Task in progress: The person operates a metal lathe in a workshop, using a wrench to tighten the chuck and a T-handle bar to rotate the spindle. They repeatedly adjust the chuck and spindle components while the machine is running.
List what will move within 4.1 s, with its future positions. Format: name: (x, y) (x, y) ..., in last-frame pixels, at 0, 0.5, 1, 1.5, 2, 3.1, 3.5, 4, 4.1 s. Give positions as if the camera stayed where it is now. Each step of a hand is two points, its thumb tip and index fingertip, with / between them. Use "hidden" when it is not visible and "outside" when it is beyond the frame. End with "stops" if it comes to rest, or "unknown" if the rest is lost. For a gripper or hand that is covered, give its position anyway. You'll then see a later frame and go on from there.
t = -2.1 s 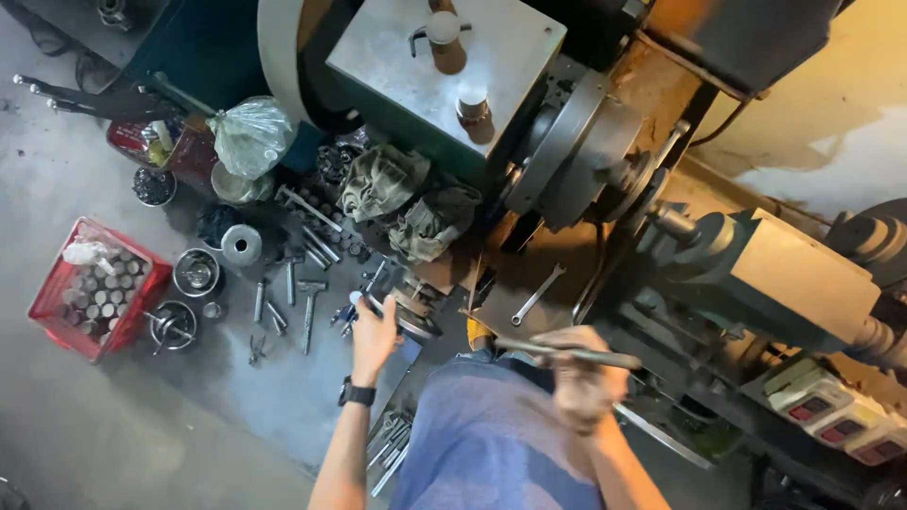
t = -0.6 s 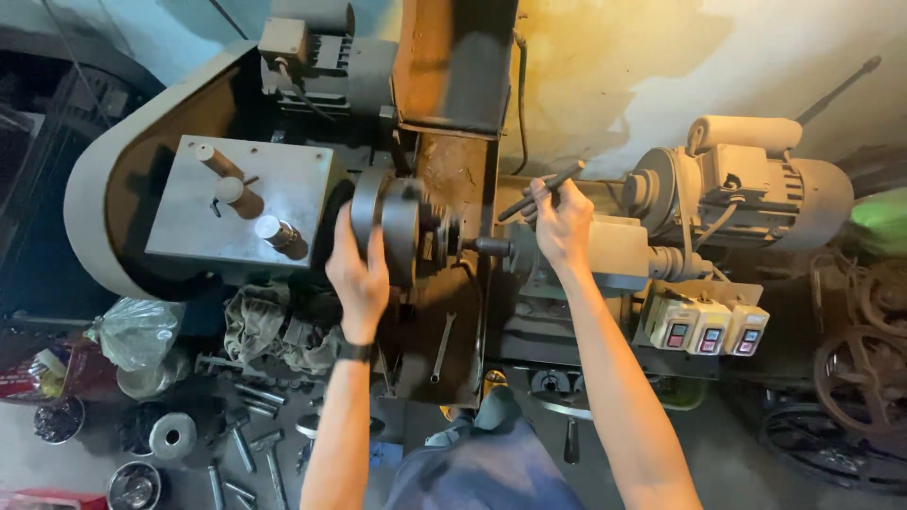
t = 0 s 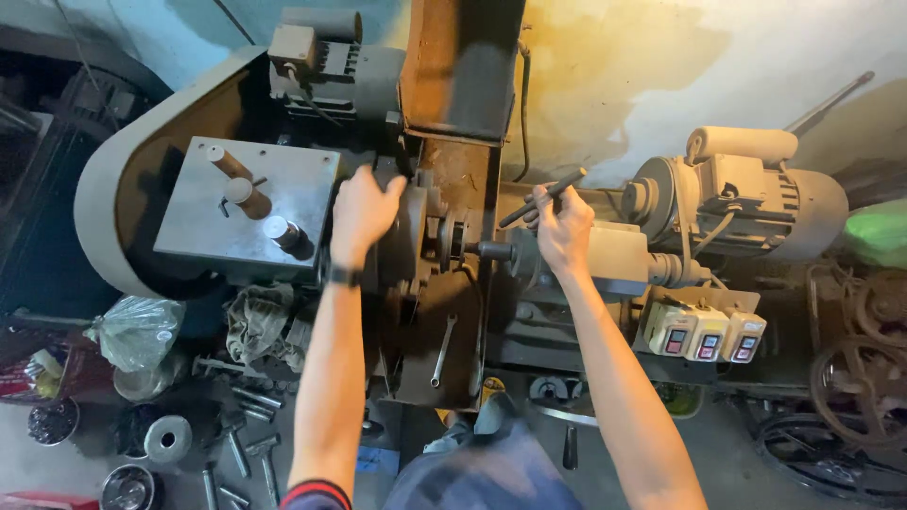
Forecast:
steel T-handle bar: (543, 197) (546, 199) (553, 194) (459, 354) (465, 352) (549, 198) stops
round metal lathe chuck: (398, 229) (396, 231) (387, 224) (372, 225) (372, 225) (393, 231) (396, 237) stops
crankshaft with connecting rod: (452, 239) (455, 242) (445, 242) (430, 232) (430, 232) (452, 242) stops
metal handwheel with crank handle: (363, 428) (363, 428) (363, 428) (323, 415) (330, 421) (367, 437) stops
left hand: (403, 183)/(377, 172) (384, 285)/(343, 264) (384, 264)/(356, 238) (307, 405)/(269, 427) (311, 407)/(289, 419) (380, 313)/(354, 288) (389, 192)/(365, 175) (377, 237)/(353, 212) (384, 209)/(364, 183)
right hand: (538, 186)/(537, 193) (542, 187)/(540, 192) (553, 183)/(552, 192) (452, 347)/(443, 352) (460, 348)/(450, 347) (545, 187)/(543, 193) stops

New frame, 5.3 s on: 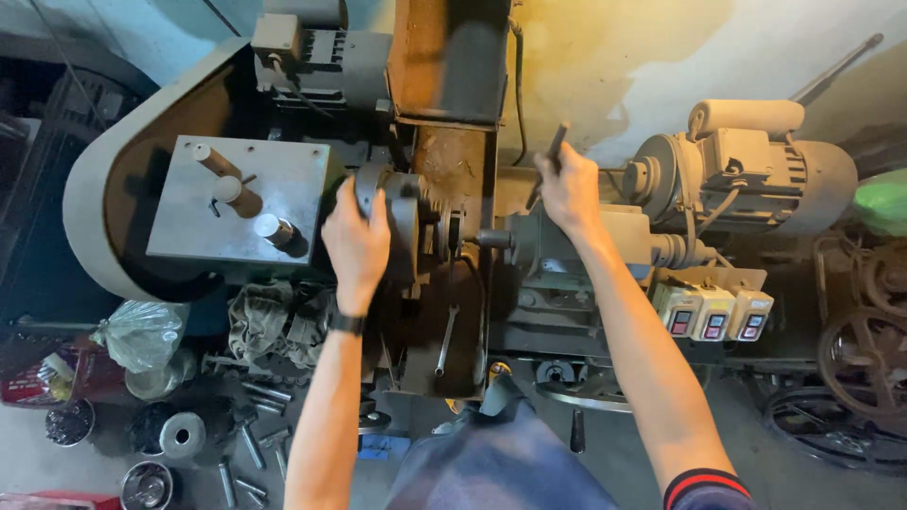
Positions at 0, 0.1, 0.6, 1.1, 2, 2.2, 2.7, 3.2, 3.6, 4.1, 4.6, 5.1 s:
steel T-handle bar: (547, 166) (551, 173) (545, 177) (550, 175) (481, 138) (494, 145) (534, 173) (535, 171) (537, 170) (549, 162) (463, 159) (533, 137)
left hand: (379, 192)/(357, 177) (375, 239)/(348, 215) (379, 176)/(358, 157) (387, 299)/(358, 280) (392, 174)/(369, 187) (395, 174)/(370, 187) (382, 268)/(348, 250) (381, 170)/(358, 152) (379, 281)/(347, 266) (385, 174)/(362, 170) (393, 175)/(366, 187) (388, 177)/(367, 182)
right hand: (542, 158)/(545, 159) (544, 165)/(546, 163) (538, 166)/(543, 163) (543, 162)/(546, 165) (483, 132)/(478, 140) (496, 133)/(489, 139) (522, 170)/(530, 171) (524, 168)/(529, 174) (530, 165)/(531, 169) (543, 149)/(541, 159) (452, 142)/(461, 160) (528, 129)/(530, 133)

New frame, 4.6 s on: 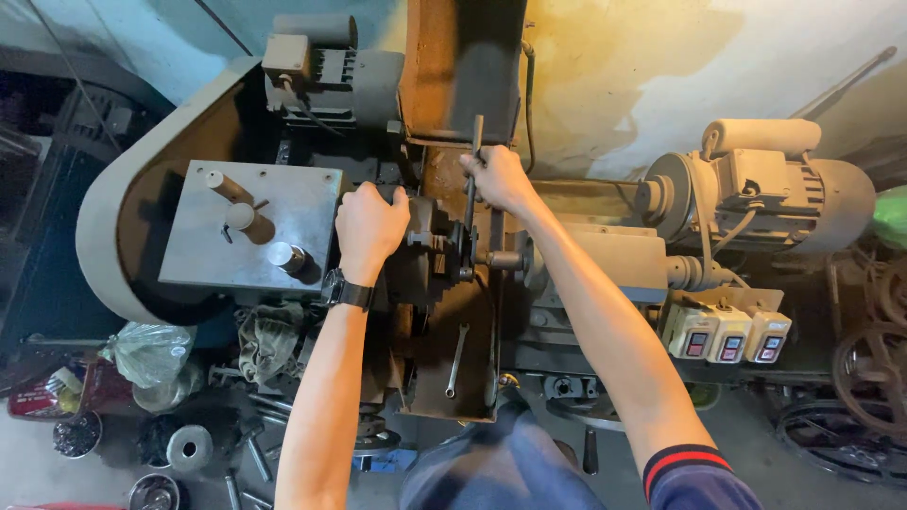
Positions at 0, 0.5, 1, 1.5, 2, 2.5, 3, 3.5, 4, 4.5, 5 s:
steel T-handle bar: (473, 173) (546, 152) (557, 187) (558, 185) (556, 190) (495, 159) (482, 168) (557, 184) stops
left hand: (402, 189)/(375, 202) (398, 192)/(376, 197) (393, 327)/(368, 308) (386, 234)/(357, 208) (384, 250)/(360, 224) (406, 187)/(381, 200) (411, 188)/(382, 198) (391, 224)/(367, 203) (378, 263)/(346, 244) (392, 286)/(360, 268) (395, 189)/(366, 163)
right hand: (462, 155)/(471, 173) (540, 144)/(542, 147) (554, 175)/(554, 177) (554, 172)/(555, 180) (550, 177)/(551, 184) (491, 136)/(507, 155) (470, 156)/(478, 173) (550, 171)/(554, 166) (546, 182)/(549, 181) stops

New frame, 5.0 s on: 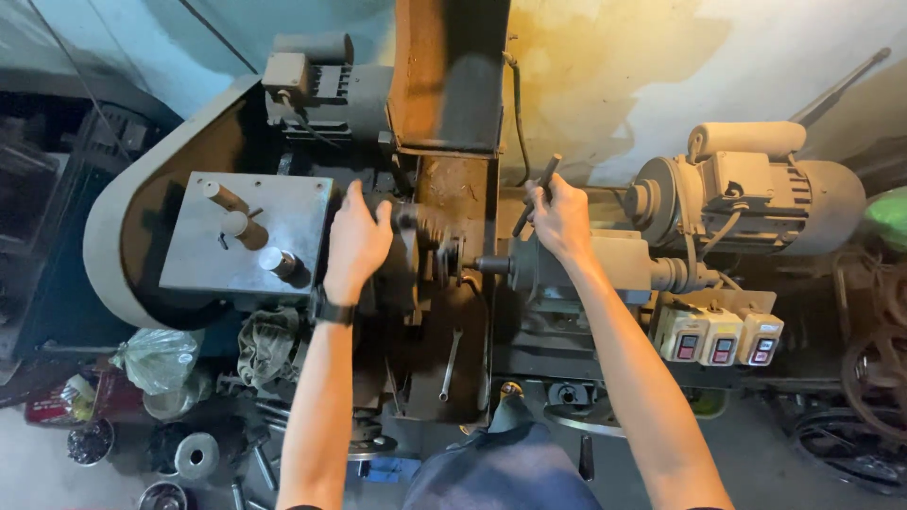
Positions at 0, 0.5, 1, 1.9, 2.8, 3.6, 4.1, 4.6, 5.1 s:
steel T-handle bar: (536, 195) (464, 174) (515, 148) (534, 192) (540, 189) stops
left hand: (381, 195)/(354, 171) (393, 192)/(369, 206) (395, 196)/(369, 207) (369, 191)/(353, 173) (362, 256)/(340, 235) (394, 195)/(369, 206) (379, 258)/(351, 235) (366, 233)/(350, 212) (381, 264)/(352, 243)
right hand: (531, 184)/(533, 189) (457, 156)/(465, 174) (511, 134)/(511, 151) (529, 180)/(535, 186) (534, 175)/(537, 178) (542, 166)/(539, 185) stops

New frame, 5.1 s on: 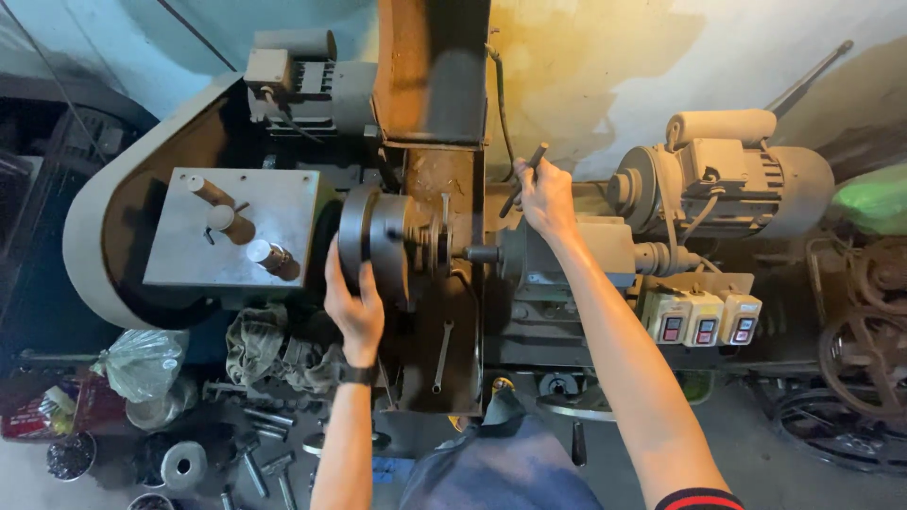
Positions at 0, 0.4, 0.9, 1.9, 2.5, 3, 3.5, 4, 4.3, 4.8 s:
steel T-handle bar: (524, 180) (524, 180) (464, 162) (521, 187) (517, 189) (520, 188) (521, 188) (529, 182) (488, 160) (512, 160)
left hand: (366, 261)/(336, 241) (353, 250)/(330, 225) (383, 191)/(357, 206) (372, 275)/(337, 251) (378, 198)/(355, 204) (391, 334)/(358, 319) (370, 257)/(341, 233) (381, 195)/(351, 191) (383, 197)/(358, 206) (379, 199)/(358, 209)
right hand: (519, 158)/(522, 174) (519, 162)/(521, 178) (458, 137)/(461, 153) (518, 172)/(521, 175) (509, 176)/(519, 178) (514, 175)/(521, 177) (514, 172)/(520, 175) (522, 172)/(528, 176) (486, 148)/(483, 155) (513, 148)/(507, 159)

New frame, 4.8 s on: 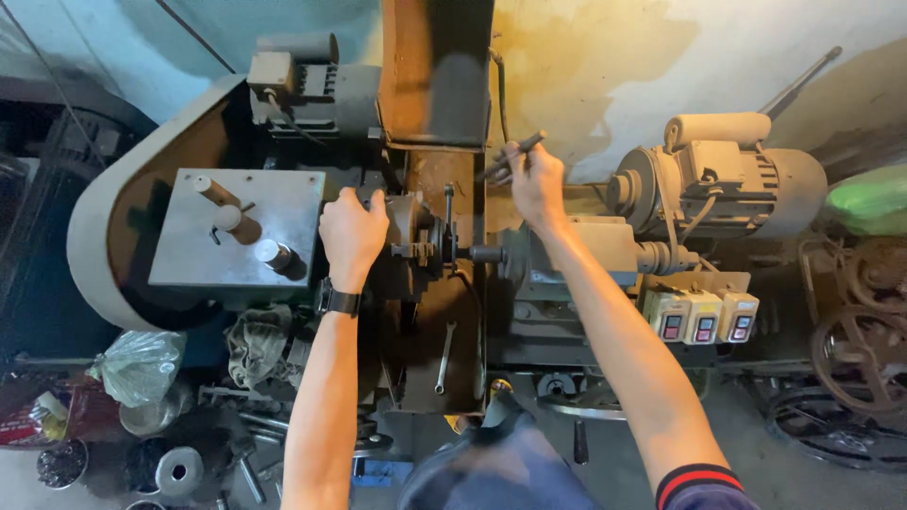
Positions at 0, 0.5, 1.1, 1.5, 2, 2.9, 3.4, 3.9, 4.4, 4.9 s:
steel T-handle bar: (510, 157) (515, 181) (518, 179) (515, 178) (514, 185) (458, 165) (476, 152) (516, 186) stops
left hand: (381, 194)/(359, 204) (380, 323)/(352, 304) (374, 238)/(349, 217) (362, 287)/(330, 274) (370, 269)/(336, 249) (385, 192)/(365, 200) (381, 194)/(360, 197) (381, 320)/(358, 302) (372, 213)/(345, 202) (365, 301)/(330, 290)
right hand: (512, 145)/(505, 156) (515, 165)/(511, 169) (518, 166)/(513, 170) (512, 164)/(510, 174) (515, 167)/(510, 173) (451, 138)/(458, 161) (470, 130)/(471, 153) (515, 168)/(517, 176) (515, 166)/(520, 175) (509, 169)/(513, 180)

